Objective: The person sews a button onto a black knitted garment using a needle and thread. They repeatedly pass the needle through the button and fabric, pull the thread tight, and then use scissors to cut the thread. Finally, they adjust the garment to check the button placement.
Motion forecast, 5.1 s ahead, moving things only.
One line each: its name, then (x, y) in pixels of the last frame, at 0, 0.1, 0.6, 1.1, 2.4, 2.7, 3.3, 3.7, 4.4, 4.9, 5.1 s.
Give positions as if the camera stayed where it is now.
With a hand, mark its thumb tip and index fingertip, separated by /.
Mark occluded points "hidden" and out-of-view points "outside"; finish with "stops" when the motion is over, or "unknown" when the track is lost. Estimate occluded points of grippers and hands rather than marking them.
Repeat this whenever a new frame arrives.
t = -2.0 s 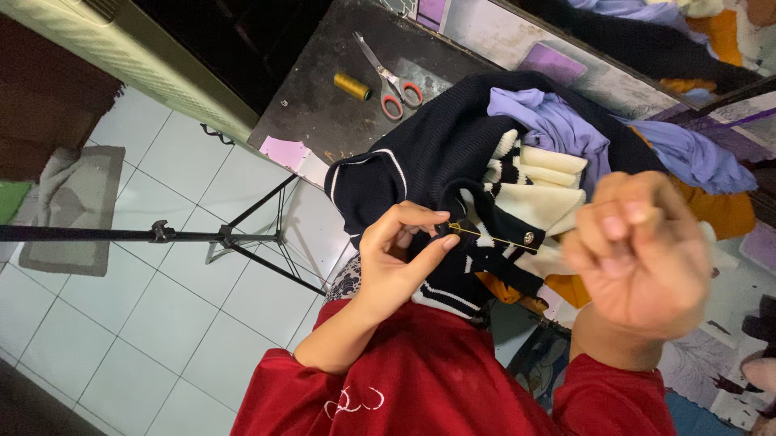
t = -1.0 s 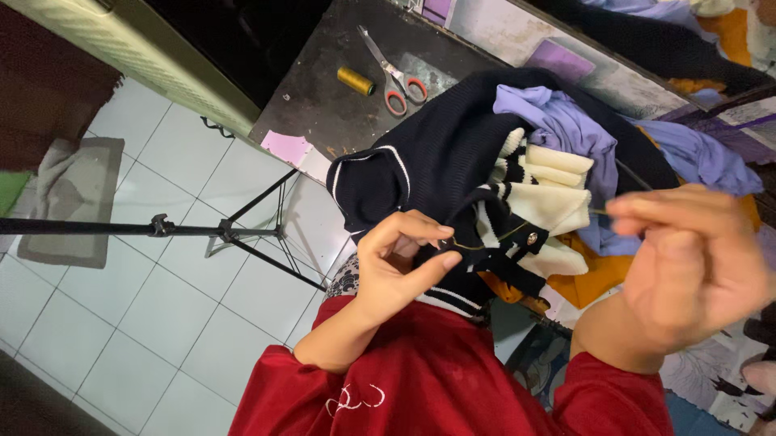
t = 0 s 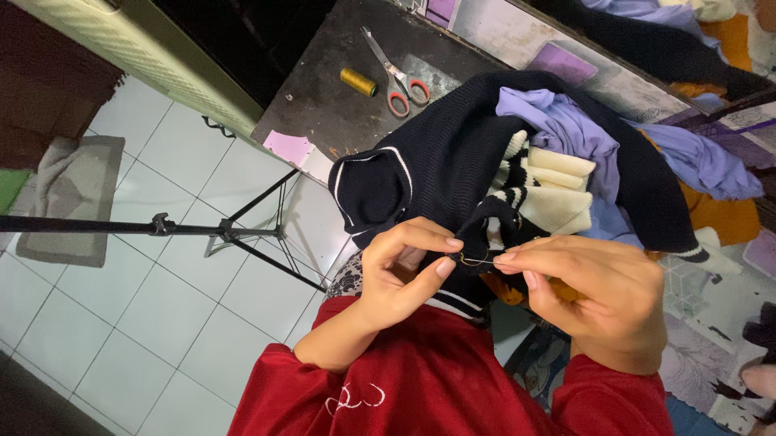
black and cream knitted cardigan: (478, 247) (477, 247) (473, 245) (471, 245) (472, 255) (473, 258) (473, 249) (477, 249) (477, 261) (489, 255) (492, 256)
needle with yellow thread: (483, 260) (481, 260) (472, 257) (473, 259) (475, 242) (476, 241) (517, 218) (527, 197) (480, 237) (553, 224) (594, 222)
left hand: (447, 262)/(451, 246) (447, 263)/(451, 248) (439, 261)/(442, 247) (439, 260)/(442, 246) (457, 245)/(452, 237) (445, 252)/(442, 245) (419, 240)/(415, 238) (427, 235)/(426, 230) (459, 242)/(448, 234) (482, 240)/(486, 218) (481, 247)/(479, 218)
right hand: (521, 258)/(516, 252) (518, 259)/(511, 251) (503, 258)/(497, 250) (507, 258)/(499, 250) (493, 243)/(493, 236) (494, 244)/(494, 238) (599, 218)/(584, 225) (597, 208)/(561, 194) (499, 239)/(497, 228) (595, 217)/(593, 215) (633, 209)/(636, 212)

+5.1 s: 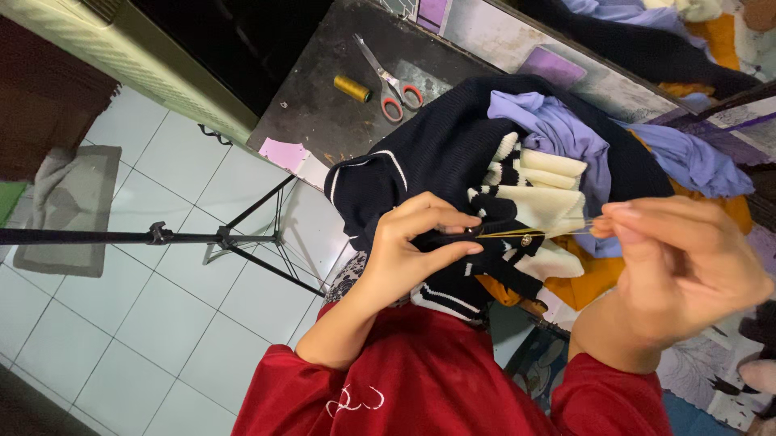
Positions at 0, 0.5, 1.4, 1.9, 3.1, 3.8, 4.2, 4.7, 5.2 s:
black and cream knitted cardigan: (485, 257) (478, 248) (475, 251) (477, 247) (476, 251) (472, 247) (465, 246) (436, 236) (433, 230)
needle with yellow thread: (582, 220) (661, 234) (482, 230) (604, 205) (586, 244) (550, 229) (480, 163) (409, 106) (395, 150)
left hand: (474, 248)/(471, 219) (452, 231)/(440, 210) (449, 250)/(437, 224) (446, 250)/(434, 225) (450, 260)/(442, 235) (449, 236)/(443, 212) (435, 244)/(440, 239) (382, 237)/(388, 240) (373, 228)/(381, 231)
right hand: (620, 207)/(622, 210) (744, 234)/(725, 230) (503, 237)/(507, 225) (625, 203)/(634, 197) (621, 237)/(629, 221) (576, 222)/(577, 214) (491, 147)/(493, 138) (408, 79)/(400, 80) (394, 103)/(409, 77)

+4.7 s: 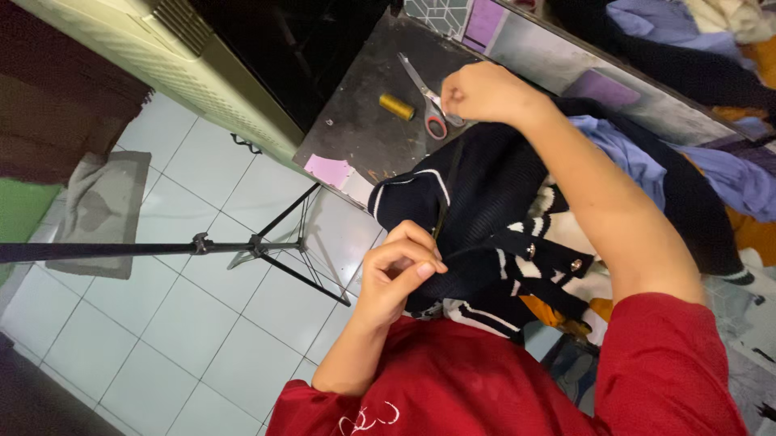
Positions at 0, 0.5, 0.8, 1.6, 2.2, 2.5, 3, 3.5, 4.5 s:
black and cream knitted cardigan: (487, 269) (484, 264) (486, 265) (488, 269) (489, 284) stops
scissors with red and grey handles: (429, 97) (428, 96) (438, 93) (639, 130) (586, 287) (580, 290) (551, 282) (539, 277) (535, 279)
needle with yellow thread: (456, 133) (445, 180) (448, 181) (515, 207) (539, 225) (541, 249) (534, 236) stops
left hand: (431, 267)/(436, 270) (422, 258)/(429, 261) (424, 251)/(431, 254) (435, 236)/(441, 241) (475, 238)/(482, 246) (493, 234)/(499, 241) (502, 231)/(507, 237) (506, 228)/(510, 234) (507, 227)/(510, 231)
right hand: (450, 102)/(441, 102) (432, 124)/(448, 99) (440, 116)/(453, 102) (594, 174)/(620, 121) (675, 339)/(582, 284) (663, 344)/(572, 287) (619, 332)/(542, 288) (606, 334)/(537, 284) (603, 333)/(532, 284)

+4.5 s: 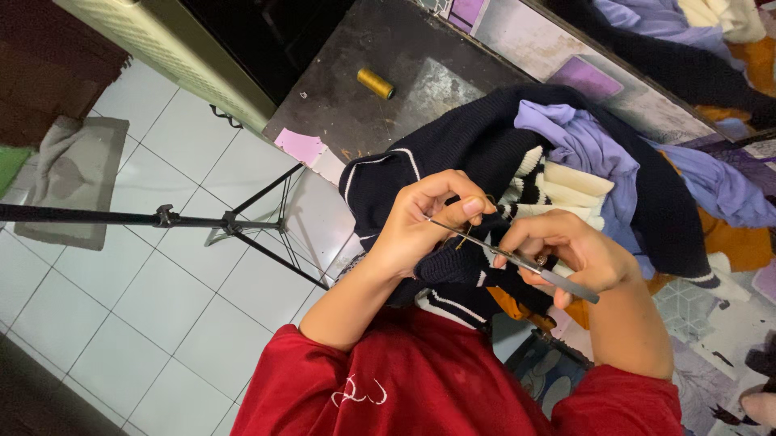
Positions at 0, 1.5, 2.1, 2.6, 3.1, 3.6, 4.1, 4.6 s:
black and cream knitted cardigan: (468, 264) (476, 249) (476, 249) (476, 249) (476, 249) (476, 249) (457, 237) (456, 224)
scissors with red and grey handles: (502, 253) (575, 155) (618, 134) (685, 147) (657, 116) (582, 140) (508, 151) (507, 141)
needle with yellow thread: (503, 208) (450, 128) (523, 185) (526, 170) (438, 129) (397, 136) (348, 128) (350, 138)
left hand: (479, 202)/(483, 206) (341, 88)/(350, 87) (531, 213)/(555, 175) (475, 168)/(482, 169) (355, 109)/(361, 110) (326, 97)/(335, 93) (328, 99)/(334, 100) (374, 129)/(372, 104)
right hand: (566, 308)/(504, 262) (576, 228)/(564, 168) (670, 212)/(580, 159) (698, 241)/(622, 156) (664, 180)/(611, 123) (571, 201)/(541, 139) (479, 208)/(480, 144) (474, 190)/(480, 138)

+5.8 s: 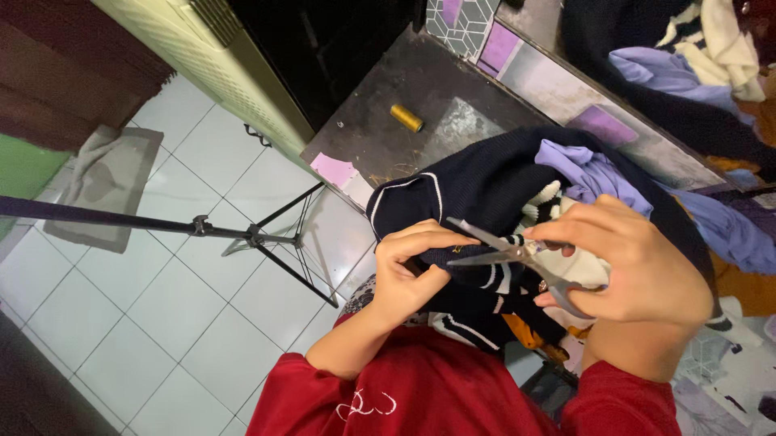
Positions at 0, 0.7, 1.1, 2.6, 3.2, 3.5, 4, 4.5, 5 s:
scissors with red and grey handles: (517, 253) (521, 255) (524, 267) (508, 273) (516, 264) (515, 267) (509, 267) (500, 260) (504, 254)
left hand: (449, 264)/(468, 243) (469, 266)/(457, 230) (454, 272)/(461, 256) (446, 269)/(468, 260) (454, 270)/(464, 252) (467, 262)/(464, 256) (462, 266)/(461, 258) (453, 258)/(455, 250) (457, 260)/(459, 249)
right hand: (553, 296)/(535, 235) (550, 294)/(536, 235) (577, 295)/(538, 245) (551, 300)/(516, 259) (545, 305)/(525, 252) (551, 302)/(526, 249) (545, 309)/(522, 251) (549, 287)/(514, 244) (523, 293)/(515, 242)

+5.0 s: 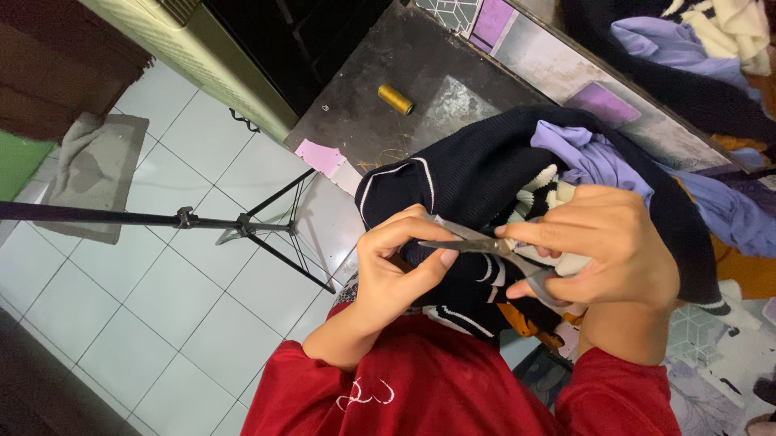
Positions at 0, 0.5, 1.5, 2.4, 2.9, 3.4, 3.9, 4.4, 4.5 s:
black and cream knitted cardigan: (470, 274) (470, 279) (470, 276) (468, 274) (472, 270) (480, 270) (487, 268) (485, 277) (485, 284)
scissors with red and grey handles: (497, 247) (506, 255) (499, 257) (497, 249) (521, 238) (529, 192) (497, 103) (486, 102) (486, 102)
left hand: (448, 254)/(450, 244) (453, 252)/(451, 243) (446, 255)/(450, 245) (442, 250)/(450, 239) (446, 242)/(451, 236) (463, 256)/(452, 228) (444, 253)/(444, 255) (450, 261)/(447, 259) (450, 265)/(452, 263)
right hand: (517, 287)/(509, 235) (535, 285)/(516, 235) (539, 286)/(515, 241) (500, 289)/(513, 233) (524, 292)/(532, 218) (507, 236)/(528, 169) (490, 126)/(518, 99) (485, 206)/(485, 200) (479, 262)/(473, 234)

